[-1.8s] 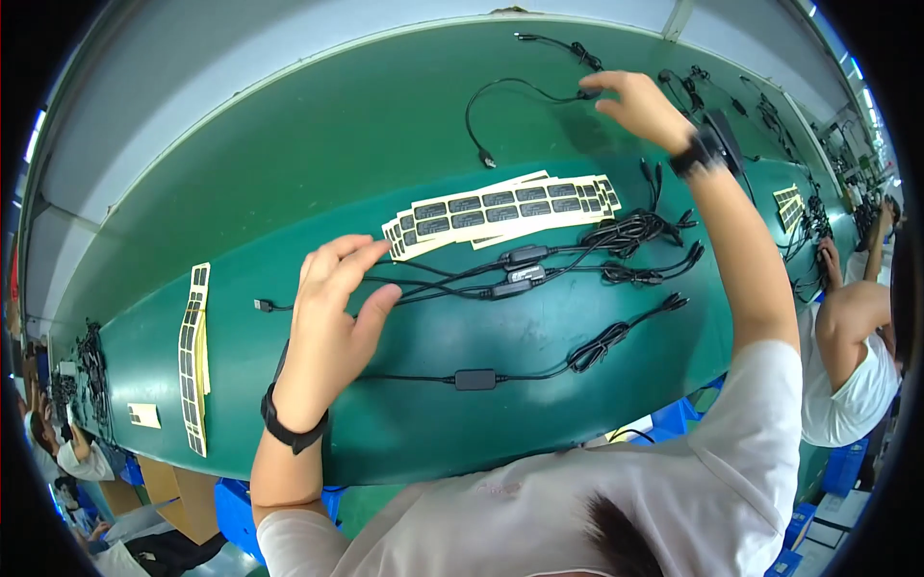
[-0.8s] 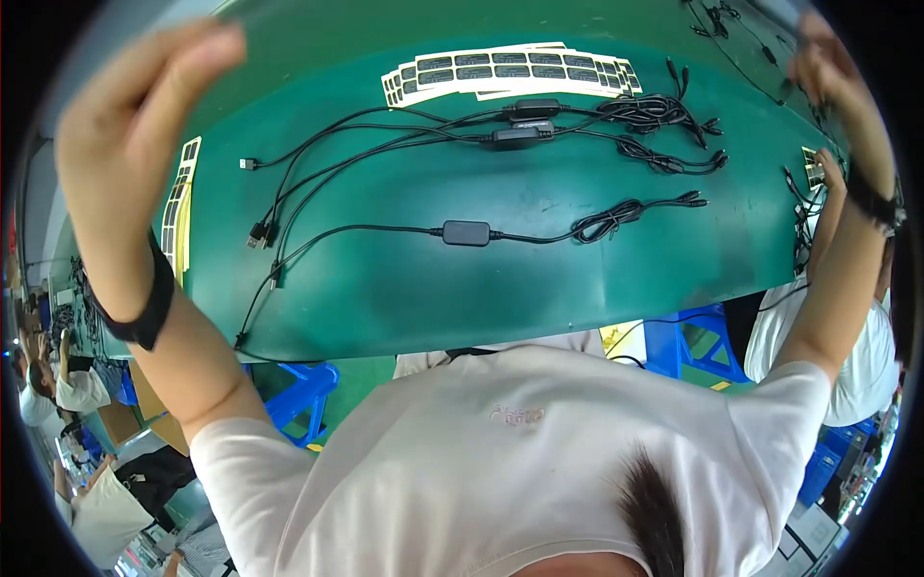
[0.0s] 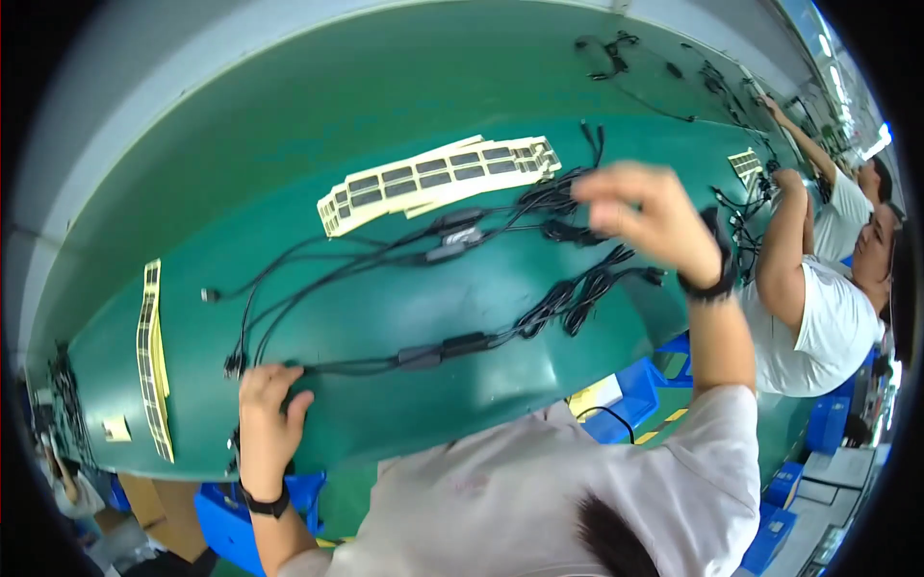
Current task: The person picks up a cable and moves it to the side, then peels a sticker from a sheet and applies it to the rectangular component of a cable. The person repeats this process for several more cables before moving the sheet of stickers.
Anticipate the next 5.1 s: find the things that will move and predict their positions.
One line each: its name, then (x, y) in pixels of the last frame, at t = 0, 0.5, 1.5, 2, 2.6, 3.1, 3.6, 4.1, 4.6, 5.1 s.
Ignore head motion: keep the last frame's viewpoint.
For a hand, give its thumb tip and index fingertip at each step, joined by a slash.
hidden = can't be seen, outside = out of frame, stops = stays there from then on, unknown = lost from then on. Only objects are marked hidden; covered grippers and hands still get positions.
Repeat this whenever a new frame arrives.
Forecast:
black USB cable with inline box: (612, 61) (618, 48) (472, 56) (488, 303) (484, 310) (484, 310) (484, 310) (484, 310) (484, 310) (482, 331)
black USB cable with inline box: (674, 69) (674, 69) (674, 69) (674, 69) (674, 69) (609, 8) outside (382, 138) (408, 311) (444, 340)
black USB cable with inline box: hidden hidden hidden hidden hidden hidden (646, 65) (646, 65) (646, 65) (628, 54)
left hand: (303, 395)/(293, 363) (238, 399)/(225, 362) (234, 126)/(221, 131) (287, 385)/(287, 369) (270, 373)/(265, 349) (250, 222)/(227, 166) outside (85, 220)/(99, 195) (265, 359)/(253, 340) (433, 368)/(434, 316)
right hand: (594, 213)/(581, 185) (609, 56)/(617, 62) (561, 55)/(547, 35) (618, 282)/(604, 266) (568, 48)/(570, 35) outside unknown

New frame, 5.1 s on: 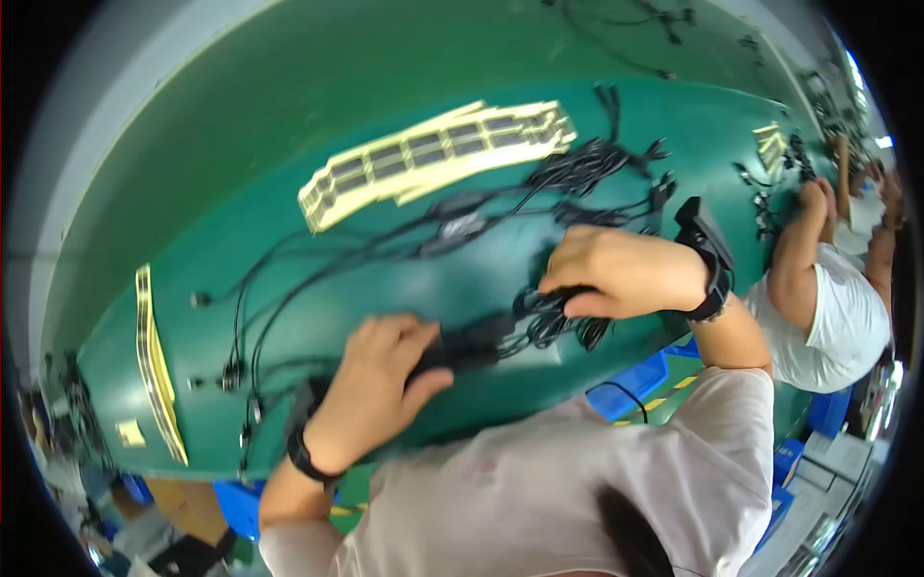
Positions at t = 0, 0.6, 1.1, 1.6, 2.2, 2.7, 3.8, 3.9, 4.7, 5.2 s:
black USB cable with inline box: (448, 340) (459, 322) stops
black USB cable with inline box: (642, 12) outside outside (402, 65) (495, 156) (437, 345) stops
black USB cable with inline box: hidden hidden hidden (628, 17) (628, 17) (628, 17) (488, 35) (494, 32) (438, 348) (447, 335)
left hand: (437, 373)/(435, 319) (428, 352)/(425, 338) (357, 119)/(243, 32) outside (187, 322)/(187, 302) (269, 411)/(256, 374) (221, 21)/(215, 24) (205, 22)/(196, 26) (228, 424)/(200, 400) unknown
right hand: (576, 291)/(548, 260) (563, 26)/(574, 22) outside outside (664, 82)/(661, 53) (606, 154)/(599, 132) (486, 54)/(481, 42) (495, 40)/(495, 32) (557, 316)/(546, 273) unknown

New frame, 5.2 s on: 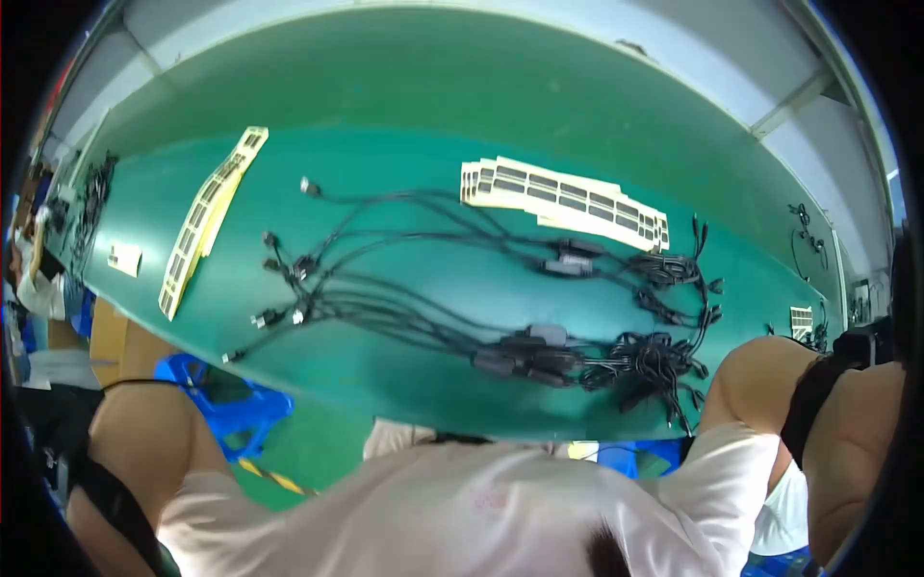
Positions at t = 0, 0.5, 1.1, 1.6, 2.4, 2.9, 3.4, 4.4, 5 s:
yellow sheet of black stickers: (563, 195) (563, 195) (556, 188) (573, 173) (506, 307) (507, 315) (506, 319) (506, 327) (507, 327)

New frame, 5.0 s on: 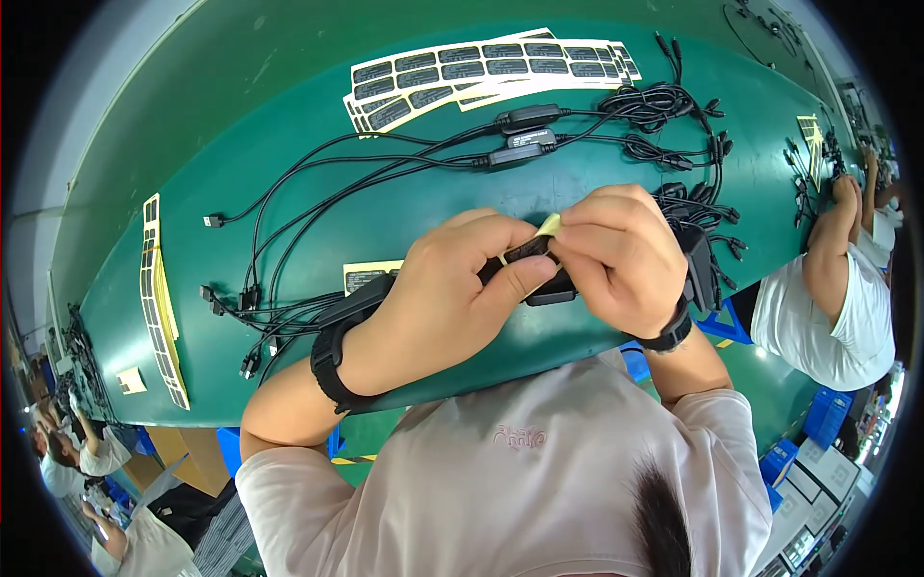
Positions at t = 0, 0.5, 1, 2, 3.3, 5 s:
black USB cable with inline box: (518, 269) (518, 269) (518, 269) (518, 269) (545, 243) (539, 241)
yellow sheet of black stickers: (488, 263) (485, 262) (487, 267) (383, 317) (378, 252) (369, 254)
black label sticker: (528, 248) (533, 233) (530, 242) (580, 144) (545, 246) (540, 244)
left hand: (548, 273)/(536, 252) (548, 259)/(534, 242) (545, 264)/(533, 250) (402, 250)/(418, 224) (524, 267)/(524, 227) (524, 266)/(518, 230)
right hand: (563, 238)/(563, 224) (550, 236)/(555, 206) (566, 241)/(562, 208) (618, 245)/(613, 181) (566, 236)/(567, 227) (560, 229)/(563, 226)

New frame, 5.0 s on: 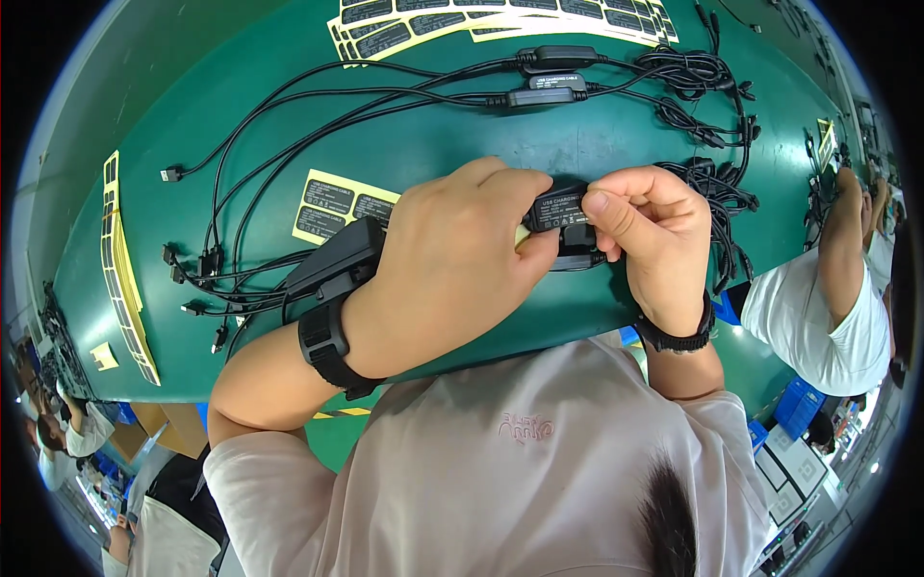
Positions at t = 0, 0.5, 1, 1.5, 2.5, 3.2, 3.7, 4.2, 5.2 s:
black USB cable with inline box: (520, 236) (520, 236) (520, 236) (520, 236) (520, 236) (520, 236) (520, 236) (520, 236) (571, 184)
black USB cable with inline box: (557, 205) (554, 204) (550, 203) (553, 200) (580, 63) (567, 61) stops
yellow sheet of black stickers: (349, 211) (348, 212) (347, 211) (345, 212) (219, 189) (499, 191) (506, 180) (485, 163) (342, 202)
black label sticker: (560, 209) (555, 208) (549, 208) (556, 202) (586, 65) hidden hidden hidden hidden
black label sticker: hidden hidden hidden hidden hidden hidden (570, 180) (636, 216) hidden
left hand: (539, 232)/(536, 190) (536, 233)/(534, 192) (535, 230)/(532, 188) (537, 228)/(538, 184) (235, 124)/(224, 100) (557, 170)/(561, 94) (536, 185)/(555, 133) (505, 128)/(479, 134) (543, 230)/(544, 171)

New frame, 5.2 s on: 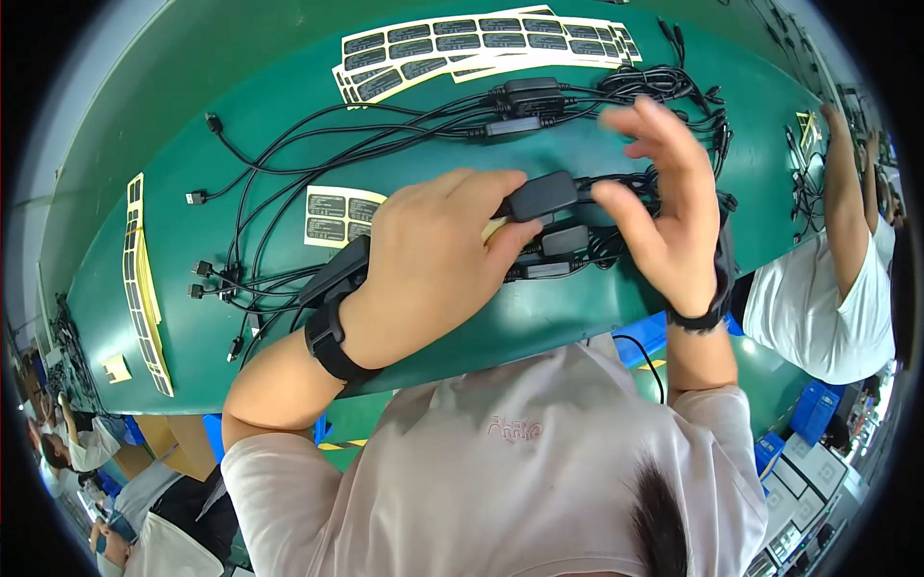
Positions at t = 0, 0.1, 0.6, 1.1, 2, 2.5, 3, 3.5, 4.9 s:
black USB cable with inline box: (541, 196) (534, 201) (538, 216) (533, 213) (528, 214) (533, 212) (531, 203) (530, 196) (523, 95)
black label sticker: hidden hidden (544, 220) (536, 217) (530, 218) (536, 210) (530, 204) (531, 197) hidden
left hand: (519, 237)/(515, 185) (519, 228)/(511, 180) (512, 238)/(513, 209) (516, 238)/(510, 203) (513, 238)/(509, 206) (509, 238)/(506, 203) (507, 226)/(500, 189) (505, 218)/(502, 170) (505, 211)/(509, 180)
right hand: (608, 178)/(610, 125) (615, 222)/(630, 183) (566, 206)/(569, 197) (557, 201)/(559, 192) (552, 206)/(556, 197) (543, 194)/(558, 157) (570, 215)/(561, 169) (562, 215)/(561, 170) (540, 195)/(536, 156)

